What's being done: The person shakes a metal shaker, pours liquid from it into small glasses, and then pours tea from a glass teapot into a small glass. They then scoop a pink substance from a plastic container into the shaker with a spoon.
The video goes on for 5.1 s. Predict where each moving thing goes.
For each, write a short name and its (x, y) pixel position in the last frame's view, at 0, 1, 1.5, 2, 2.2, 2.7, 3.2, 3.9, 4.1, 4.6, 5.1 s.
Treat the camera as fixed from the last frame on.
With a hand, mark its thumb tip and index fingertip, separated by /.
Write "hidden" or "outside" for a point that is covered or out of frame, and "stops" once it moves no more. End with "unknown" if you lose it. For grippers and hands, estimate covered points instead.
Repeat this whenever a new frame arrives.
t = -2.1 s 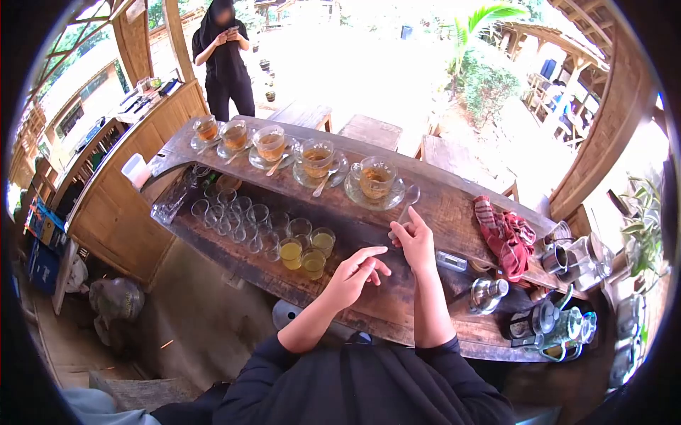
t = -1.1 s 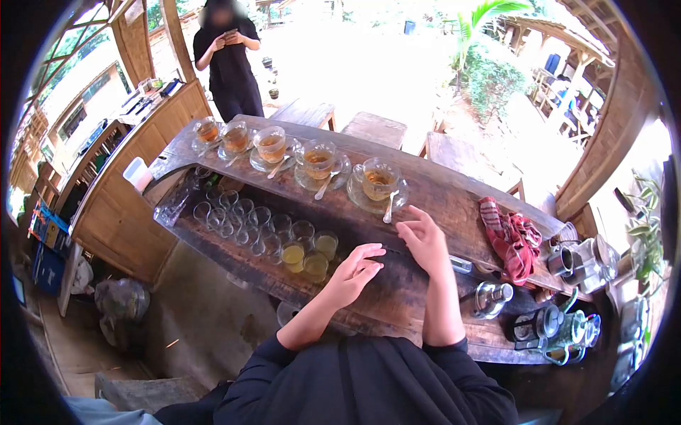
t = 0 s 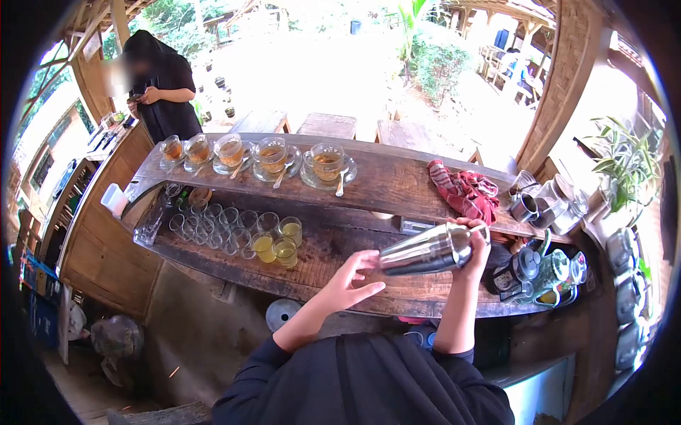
steel shaker cup: (413, 255) (384, 273) (379, 282) (379, 289) (373, 282) (363, 303) (344, 282) (298, 284) (266, 276) (232, 265) (175, 253)
steel shaker lid: (464, 241) (421, 255) (407, 257) (408, 267) (439, 253) (403, 274) stops
left hand: (381, 286)/(377, 255) (393, 295)/(380, 243) (390, 304)/(372, 252) (388, 311)/(373, 260) (384, 312)/(362, 259) (359, 297)/(341, 277) (360, 300)/(332, 268) (300, 308)/(283, 269) (267, 299)/(256, 261) (234, 284)/(225, 251) (173, 269)/(173, 239)
right hand: (473, 232)/(469, 223) (413, 254)/(415, 244) (405, 250)/(403, 247) (403, 262)/(402, 257) (452, 244)/(450, 238) (397, 265)/(402, 262) (409, 269)/(414, 253) (295, 313)/(301, 283) (260, 300)/(272, 271) (229, 287)/(241, 255) (172, 272)/(186, 246)

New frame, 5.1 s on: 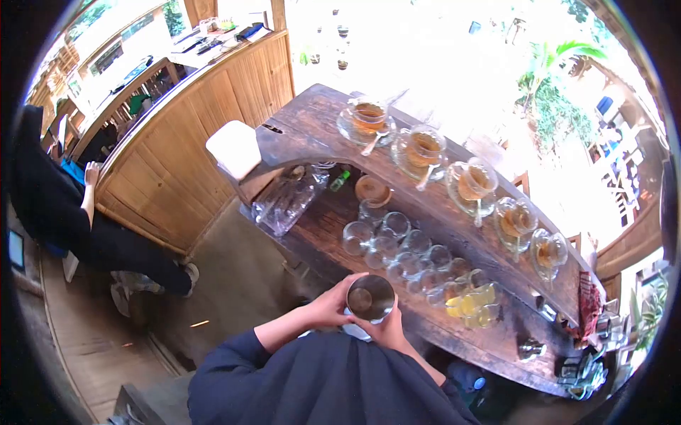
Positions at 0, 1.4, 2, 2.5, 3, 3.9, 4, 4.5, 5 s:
steel shaker cup: (370, 299) (309, 231) stops
long metal spoon: hidden (260, 200) (268, 208) (234, 195) (237, 234) (251, 249) (252, 249) (254, 243) (251, 252)
white plastic container of pink substance: (234, 149) (234, 149) (234, 149) (241, 166) (234, 229) (242, 228) stops
left hand: (363, 322)/(368, 275) (251, 213)/(259, 222) (223, 214)/(225, 202) (251, 191)/(215, 161) (245, 252)/(202, 213) (247, 252)/(213, 212) unknown
right hand: (351, 318)/(381, 286) (318, 284)/(309, 269) (250, 233)/(250, 213) (245, 217)/(245, 219) (248, 239)/(245, 239) (273, 245)/(264, 251) (275, 243)/(267, 250) (269, 244)/(266, 251) (266, 251)/(263, 260)

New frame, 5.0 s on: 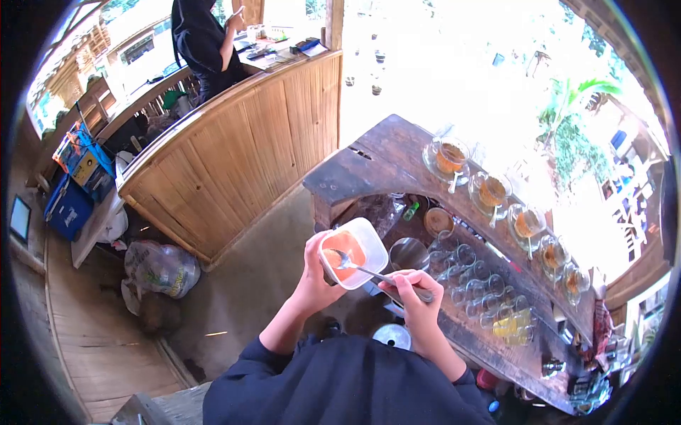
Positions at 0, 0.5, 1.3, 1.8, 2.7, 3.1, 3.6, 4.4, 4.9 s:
long metal spoon: (381, 277) (389, 296) (393, 307) (379, 305) (381, 293) (381, 295) (380, 292) (384, 291) (436, 274)
white plastic container of pink substance: (353, 253) (353, 272) (363, 291) (353, 292) (352, 278) (352, 277) (352, 276) (352, 275) (348, 264)
left hand: (356, 280)/(327, 235) (359, 295)/(323, 255) (368, 310)/(328, 276) (358, 310)/(321, 274) (356, 299)/(324, 257) (355, 299)/(323, 254) unknown
right hand: (399, 277)/(395, 285) (408, 295)/(405, 303) (421, 303)/(417, 312) (399, 305)/(400, 313) (407, 289)/(403, 300) (408, 289)/(404, 301) (404, 290)/(400, 301) (413, 284)/(404, 295) (462, 286)/(452, 290)

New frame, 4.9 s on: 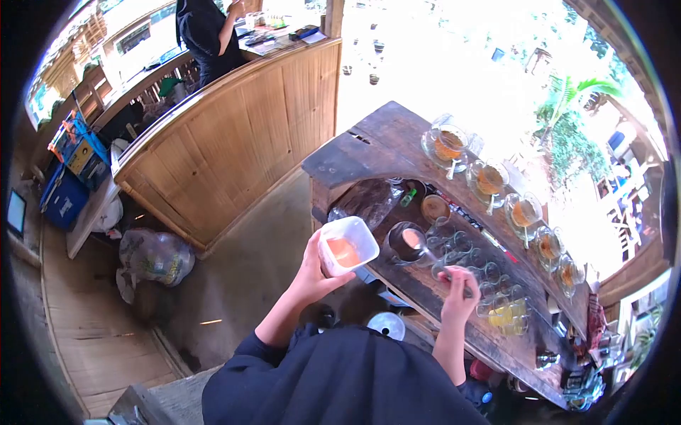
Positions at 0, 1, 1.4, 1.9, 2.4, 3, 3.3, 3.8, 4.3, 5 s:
steel shaker cup: (404, 243) (404, 243) (404, 243) (404, 243) (404, 243) (404, 243) (404, 243) (404, 243) (404, 243) (434, 296)
long metal spoon: (434, 258) (424, 267) (423, 266) (421, 266) (436, 242) (358, 205) (370, 197) stops
white plastic container of pink substance: (347, 246) (354, 247) (356, 247) (351, 255) (317, 187) (332, 149) stops
right hand: (461, 270)/(451, 274) (434, 289)/(431, 286) (432, 289)/(430, 285) (434, 286)/(431, 282) (460, 251)/(450, 249) (341, 231)/(349, 217) (338, 223)/(357, 203) (344, 229)/(359, 202) (392, 241)/(432, 207) (416, 306)/(461, 281)

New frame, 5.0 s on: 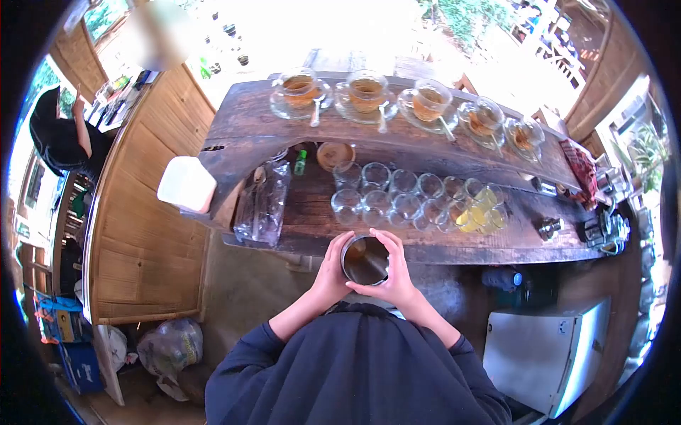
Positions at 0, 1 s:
steel shaker cup: (365, 260) (528, 264)
left hand: (363, 274)/(352, 233) (522, 280)/(522, 250)
right hand: (350, 283)/(380, 233) (528, 280)/(547, 248)

